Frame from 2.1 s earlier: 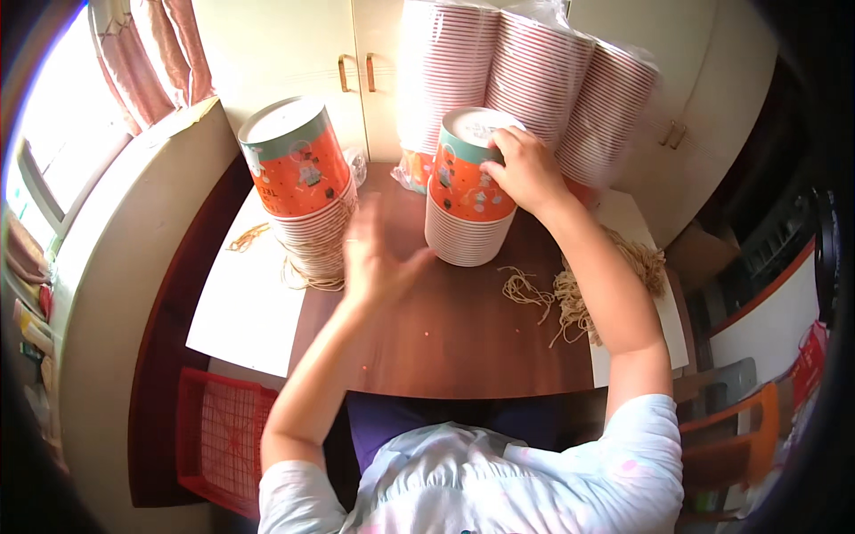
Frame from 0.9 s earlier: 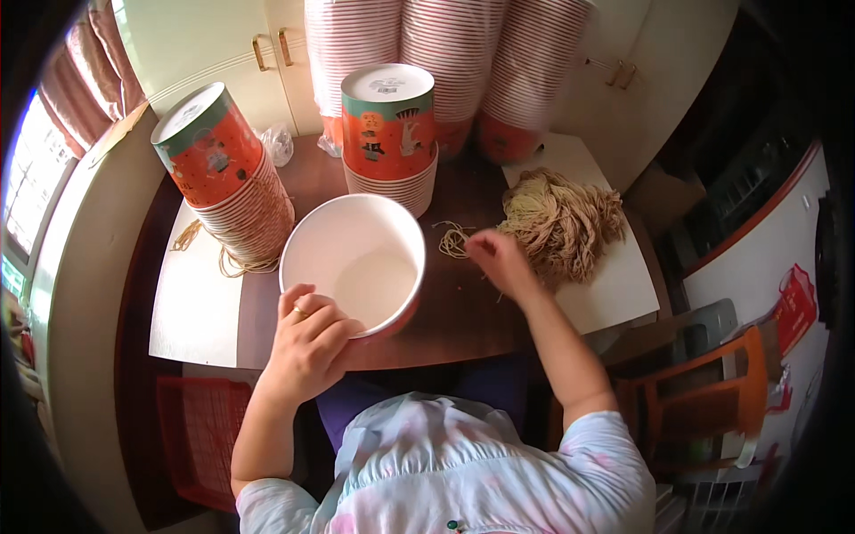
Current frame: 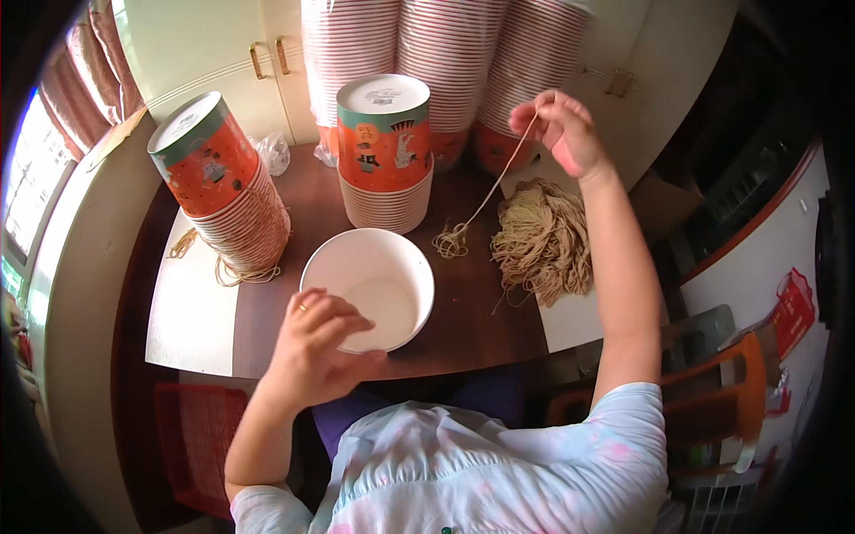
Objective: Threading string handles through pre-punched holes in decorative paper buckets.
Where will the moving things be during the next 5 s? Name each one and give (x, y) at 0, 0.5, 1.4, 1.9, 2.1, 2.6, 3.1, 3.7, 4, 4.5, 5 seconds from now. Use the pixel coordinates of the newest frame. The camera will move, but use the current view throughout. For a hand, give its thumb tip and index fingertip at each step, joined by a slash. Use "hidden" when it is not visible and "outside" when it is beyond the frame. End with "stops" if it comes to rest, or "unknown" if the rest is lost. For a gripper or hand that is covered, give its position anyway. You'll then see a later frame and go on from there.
tan string handle: (489, 194) (511, 198) (482, 257) (424, 179) (459, 146) (527, 155) (328, 161) (443, 329) (399, 283) (371, 305) (335, 338)
left hand: (375, 351)/(368, 328) (419, 168)/(416, 148) (426, 193)/(424, 202) (334, 36)/(341, 39) (300, 3)/outside outside unknown
right hand: (544, 107)/(536, 107) (474, 142)/(473, 142) (444, 218)/(441, 214) (514, 253)/(510, 248) (528, 237)/(527, 234) (518, 207)/(463, 219) (510, 229)/(510, 213) (441, 266)/(436, 248) (422, 285)/(419, 273) (406, 303)/(399, 292) (360, 287)/(352, 280)

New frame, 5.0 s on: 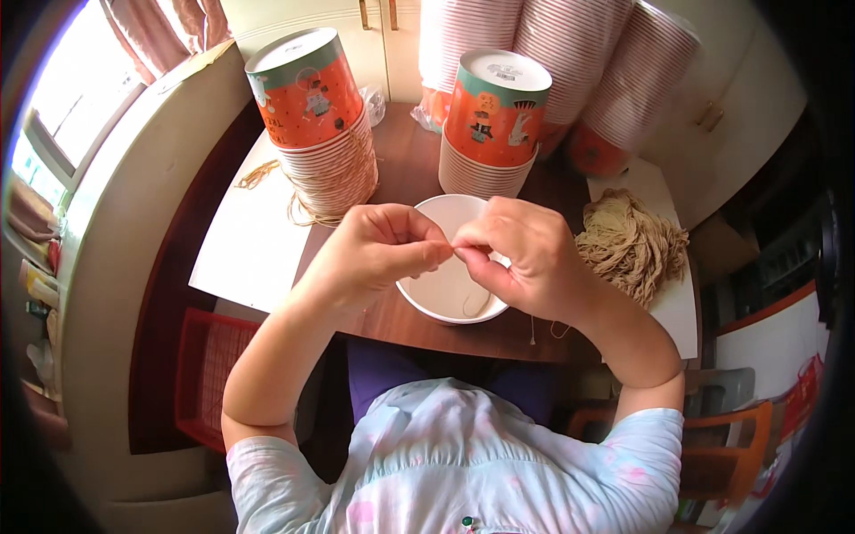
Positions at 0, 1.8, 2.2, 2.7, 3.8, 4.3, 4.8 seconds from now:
tan string handle: (466, 296) (416, 279) (421, 280) (481, 291) (440, 307) (443, 300) (442, 296)
left hand: (445, 248)/(444, 249) (390, 292)/(388, 288) (384, 325)/(389, 321) (440, 310)/(440, 303) (430, 328)/(437, 320) (429, 335)/(428, 330) (425, 329)/(422, 328)
right hand: (468, 252)/(466, 243) (415, 289)/(409, 272) (464, 310)/(464, 281) (458, 354)/(449, 339) (466, 244)/(456, 220) (457, 333)/(460, 327) (450, 328)/(452, 319)

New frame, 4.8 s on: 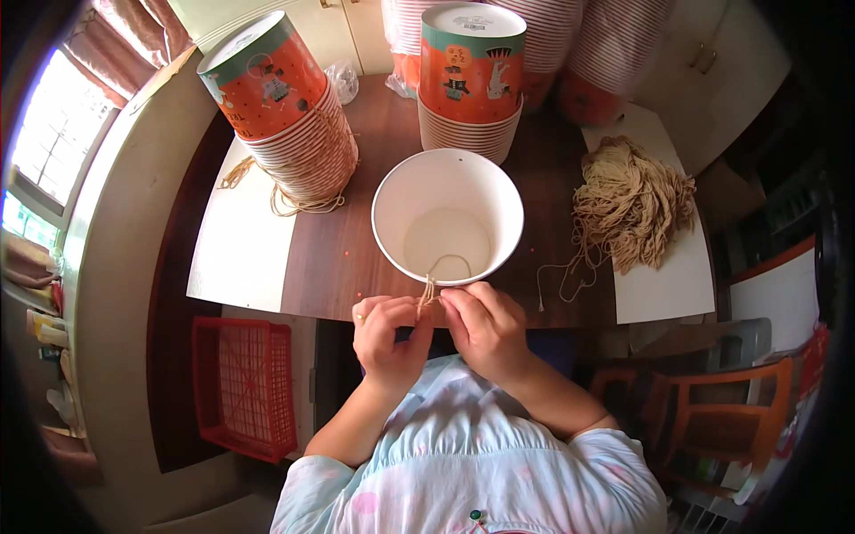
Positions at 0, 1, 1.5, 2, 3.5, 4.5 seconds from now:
orange and green paper bucket: (448, 219) (392, 215) (394, 214) (395, 216) (381, 219) (504, 234)
tan string handle: (436, 271) (404, 266) (400, 268) (403, 270) (393, 277) (460, 245)
left hand: (422, 309)/(417, 309) (400, 304)/(391, 299) (407, 303)/(401, 293) (394, 310)/(394, 304) (358, 295)/(373, 294) (456, 186)/(469, 183)
right hand: (449, 305)/(450, 296) (421, 290)/(407, 289) (423, 290)/(406, 286) (417, 286)/(404, 284) (427, 273)/(427, 267) (558, 150)/(511, 171)

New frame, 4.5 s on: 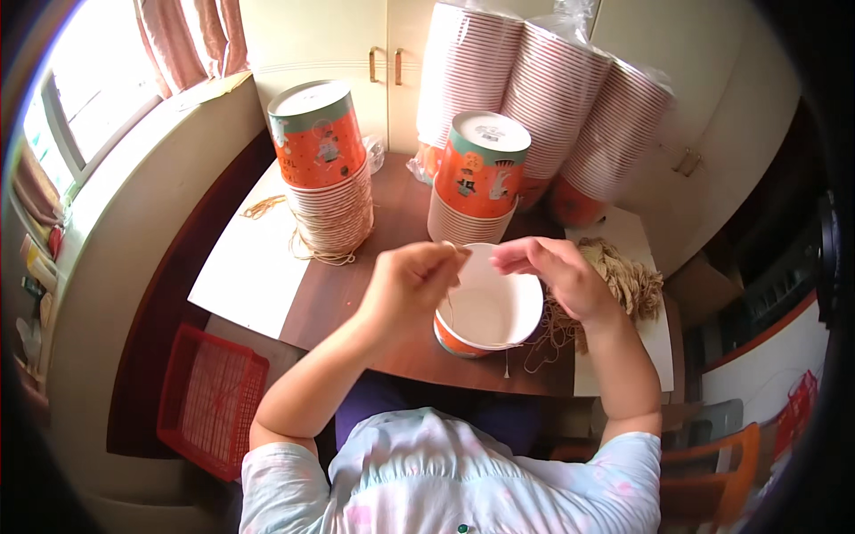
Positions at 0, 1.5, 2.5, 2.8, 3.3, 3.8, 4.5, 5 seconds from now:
orange and green paper bucket: (488, 302) (488, 302) (488, 302) (488, 302) (488, 302) (484, 305) (491, 318) (497, 316)
tan string handle: (452, 304) (491, 293) (496, 327) (478, 323) (491, 313) (509, 304) (452, 295) (448, 296)
left hand: (457, 261)/(466, 261) (456, 278)/(450, 257) (460, 277)/(457, 274) (463, 281)/(462, 284) (471, 275)/(468, 275) (458, 261)/(453, 254) (434, 290)/(441, 289) (437, 301)/(443, 294)
right hand: (532, 244)/(498, 257) (499, 254)/(492, 265) (471, 279)/(465, 272) (477, 286)/(475, 280) (485, 277)/(485, 270) (497, 257)/(499, 253) (457, 292)/(459, 301) (453, 295)/(456, 305)

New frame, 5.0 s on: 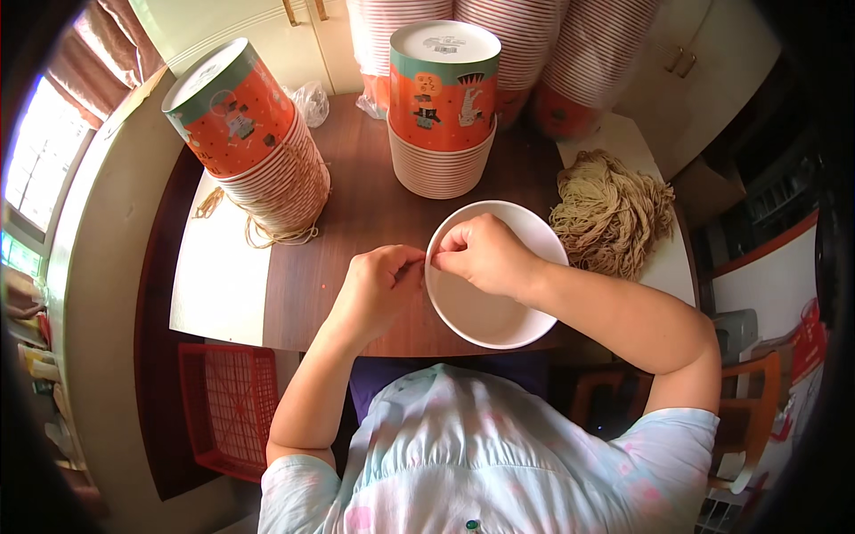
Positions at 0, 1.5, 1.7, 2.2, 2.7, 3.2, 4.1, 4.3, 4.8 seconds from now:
orange and green paper bucket: (496, 276) (474, 286) (474, 286) (474, 286) (474, 286) (433, 266) (378, 262) stops
tan string handle: (430, 259) (504, 270) (491, 291) (495, 268) (463, 290) (445, 269) (390, 268) stops
left hand: (419, 269)/(424, 258) (410, 328)/(421, 325) (412, 331)/(420, 319) (413, 320)/(419, 309) (406, 351)/(406, 340) (405, 344)/(406, 338) (387, 335)/(377, 323) (391, 339)/(382, 328) (393, 344)/(388, 334)
right hand: (436, 256)/(443, 267) (458, 332)/(459, 329) (462, 361)/(465, 346) (450, 317)/(457, 313) (439, 372)/(440, 365) (429, 336)/(431, 326) (407, 329)/(396, 324) (410, 324)/(399, 328) (411, 331)/(401, 337)

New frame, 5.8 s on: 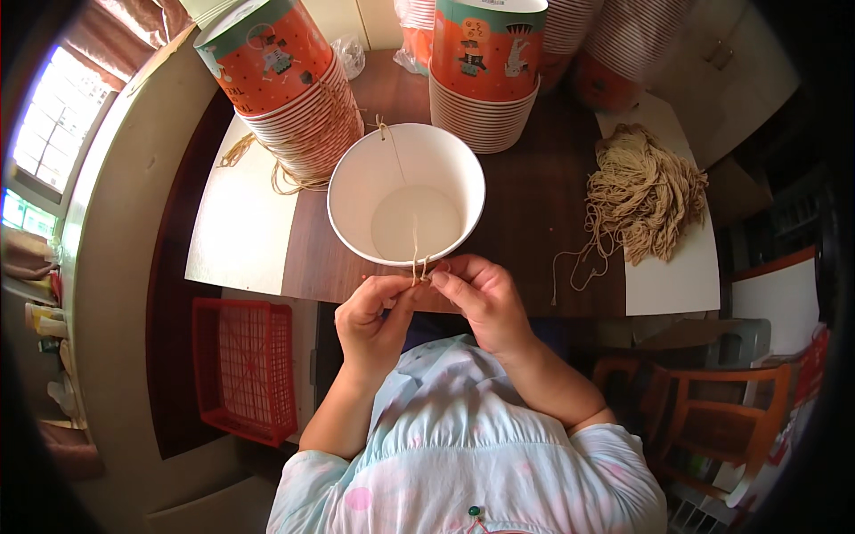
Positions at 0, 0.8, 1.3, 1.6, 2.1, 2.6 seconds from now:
orange and green paper bucket: (406, 195) (404, 201) (418, 212) (421, 211) (405, 216) (130, 167)
tan string handle: (414, 220) (397, 212) (392, 248) (370, 237) (385, 213) (285, 241)
left hand: (410, 289)/(411, 282) (412, 292)/(407, 289) (365, 255)/(366, 257) (329, 230)/(330, 235) (362, 301)/(361, 299) (139, 278)/(137, 176)
right hand: (441, 273)/(429, 272) (417, 293)/(416, 276) (427, 284)/(425, 281) (427, 285)/(425, 282) (467, 154)/(479, 112) (347, 158)/(245, 78)

